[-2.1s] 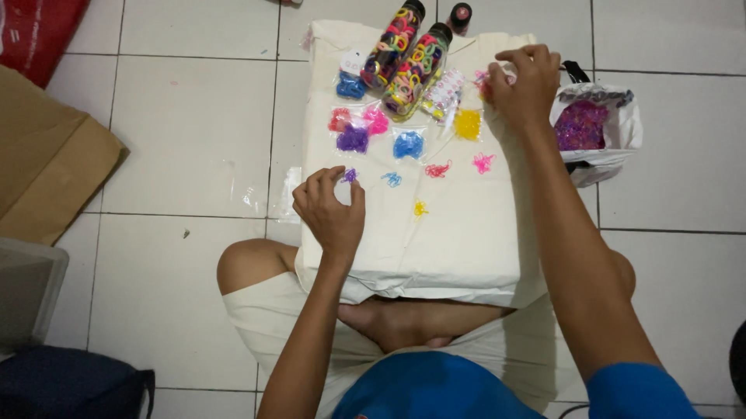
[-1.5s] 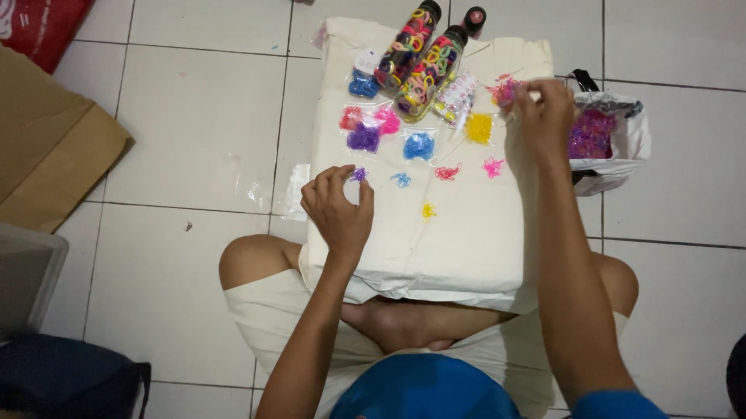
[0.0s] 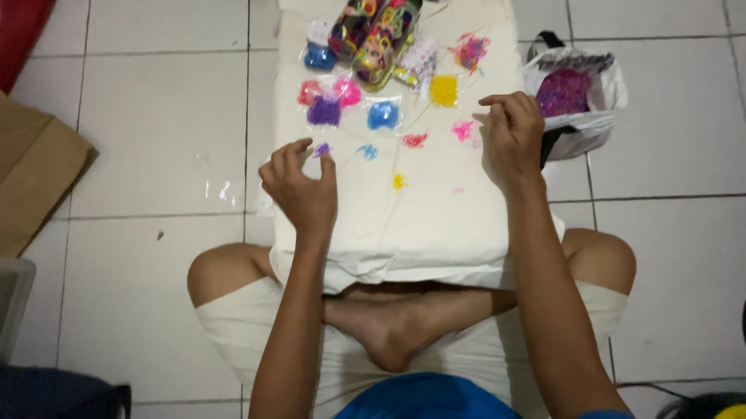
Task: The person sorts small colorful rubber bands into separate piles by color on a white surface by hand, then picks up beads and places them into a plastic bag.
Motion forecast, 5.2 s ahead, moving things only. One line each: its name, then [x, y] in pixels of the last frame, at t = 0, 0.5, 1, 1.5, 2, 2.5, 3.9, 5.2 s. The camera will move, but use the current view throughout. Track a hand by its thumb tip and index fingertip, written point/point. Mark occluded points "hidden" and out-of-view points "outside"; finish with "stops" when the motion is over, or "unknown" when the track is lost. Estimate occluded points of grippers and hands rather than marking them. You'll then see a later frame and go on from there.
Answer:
pink rubber band: [458, 190] [458, 190] [455, 179] [476, 141] hidden hidden hidden hidden
blue rubber band: [480, 72] [480, 72] [480, 72] [480, 72] [480, 72] [480, 72] [358, 148] hidden
left hand: [327, 157]/[312, 144] [325, 156]/[312, 141] [326, 154]/[312, 142] [325, 153]/[311, 140] [325, 151]/[313, 140] [327, 152]/[312, 140] [360, 149]/[359, 149] unknown
right hand: [493, 108]/[479, 108] [485, 88]/[487, 77] [451, 176]/[459, 173] [481, 149]/[482, 148] [477, 146]/[479, 143] [473, 86]/[484, 73] [463, 93]/[464, 84] [491, 87]/[491, 79]

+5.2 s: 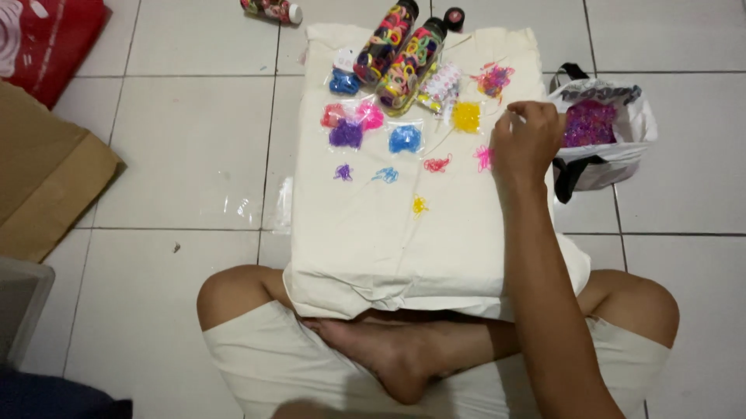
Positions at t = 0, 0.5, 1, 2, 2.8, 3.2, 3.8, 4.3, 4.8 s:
red rubber band: hidden [474, 103] [504, 111] hidden hidden hidden hidden hidden hidden
blue rubber band: hidden hidden hidden hidden hidden hidden [499, 109] [498, 111] [397, 179]
right hand: [511, 119]/[511, 111] [476, 115]/[480, 121] [512, 113]/[516, 117] [499, 129]/[504, 119] [505, 109]/[507, 109] [505, 126]/[509, 119] [514, 124]/[516, 116] [500, 116]/[502, 111] [406, 181]/[407, 177]

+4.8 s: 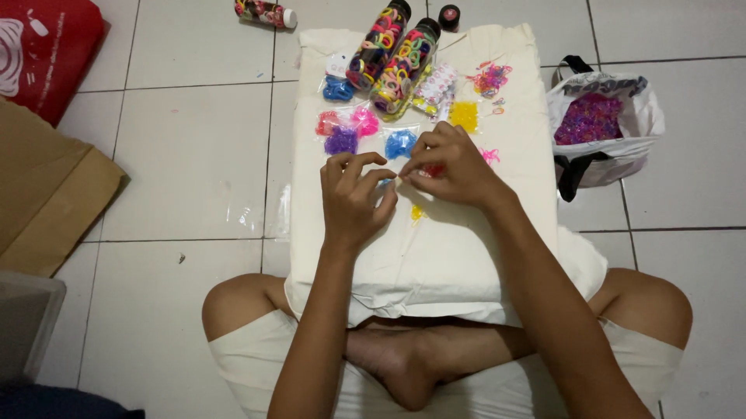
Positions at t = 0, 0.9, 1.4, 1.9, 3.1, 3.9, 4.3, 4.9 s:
red rubber band: [498, 112] [498, 112] [501, 112] [484, 122] hidden hidden hidden hidden
left hand: [390, 184]/[392, 179] [360, 173]/[364, 164] stops
right hand: [406, 179]/[407, 174] [509, 118]/[507, 106] [501, 120]/[504, 115] [490, 128]/[492, 122] [513, 114]/[508, 109] [501, 119]/[505, 113] stops

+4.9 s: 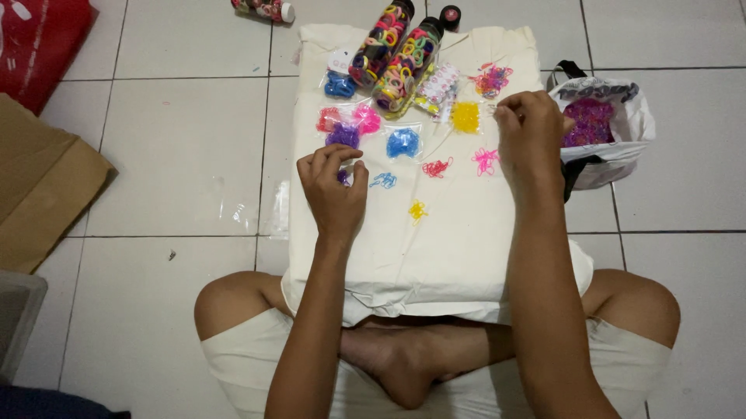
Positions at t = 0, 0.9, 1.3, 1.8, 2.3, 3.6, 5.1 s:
left hand: [359, 165]/[362, 160] [358, 166]/[361, 159] [359, 166]/[362, 160] [359, 165]/[363, 160] [358, 165]/[363, 160] [378, 179]/[380, 178] [378, 176]/[382, 171]

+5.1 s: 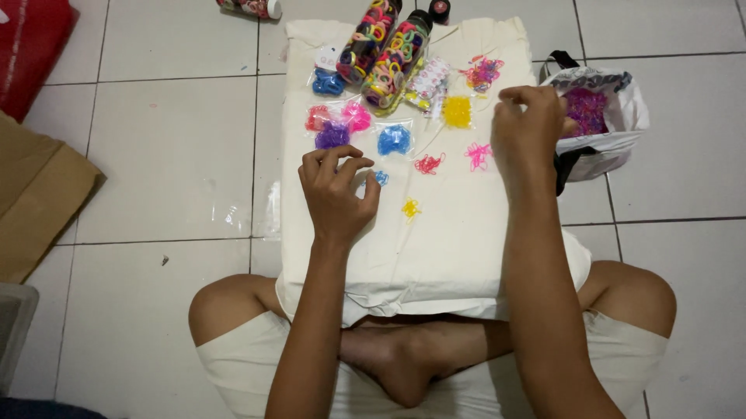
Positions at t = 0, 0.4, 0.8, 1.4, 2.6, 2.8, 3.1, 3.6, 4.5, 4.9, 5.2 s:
left hand: [370, 174]/[374, 169] [371, 173]/[373, 168] [373, 174]/[373, 166] [375, 174]/[375, 166] [403, 200]/[407, 179] [412, 212]/[413, 192] [410, 206]/[412, 182] [399, 193]/[397, 173] stops
right hand: [496, 106]/[497, 101] [486, 107]/[490, 102] [480, 109]/[488, 105] [491, 107]/[496, 101] [505, 99]/[500, 94] [497, 104]/[490, 100] [488, 97]/[485, 90] [477, 102]/[468, 88] [494, 107]/[488, 97] [497, 102]/[500, 102] [487, 107]/[492, 104]

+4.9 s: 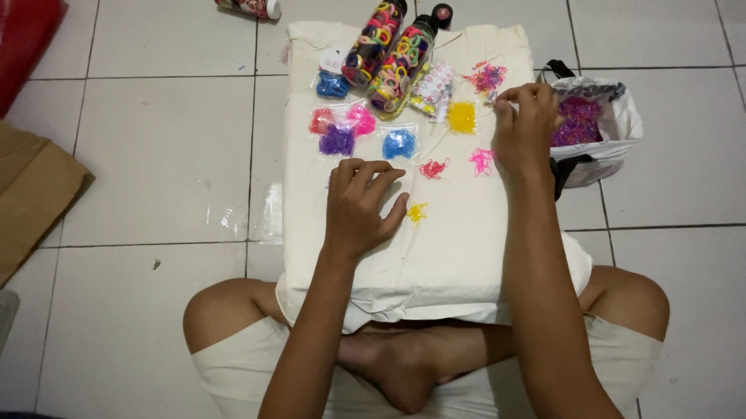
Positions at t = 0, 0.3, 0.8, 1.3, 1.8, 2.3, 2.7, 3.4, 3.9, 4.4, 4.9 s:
blue rubber band: hidden hidden hidden hidden hidden hidden hidden hidden [487, 102] [417, 147] [385, 176]
left hand: [405, 192]/[403, 174] [405, 191]/[403, 173] [403, 191]/[402, 173] [401, 189]/[402, 172] [414, 221]/[419, 193] [414, 223]/[418, 192] [408, 216]/[413, 186] [408, 211]/[410, 182] [406, 207]/[407, 181] [356, 169]/[354, 152] [391, 178]/[387, 174]
right hand: [497, 104]/[499, 105] [486, 110]/[492, 107] [494, 114]/[495, 110] [443, 165]/[438, 159] [501, 127]/[496, 115] [484, 118]/[482, 105] [486, 116]/[477, 110] [472, 116]/[480, 111] [484, 106]/[485, 108] [416, 148]/[417, 145] [386, 174]/[386, 173]

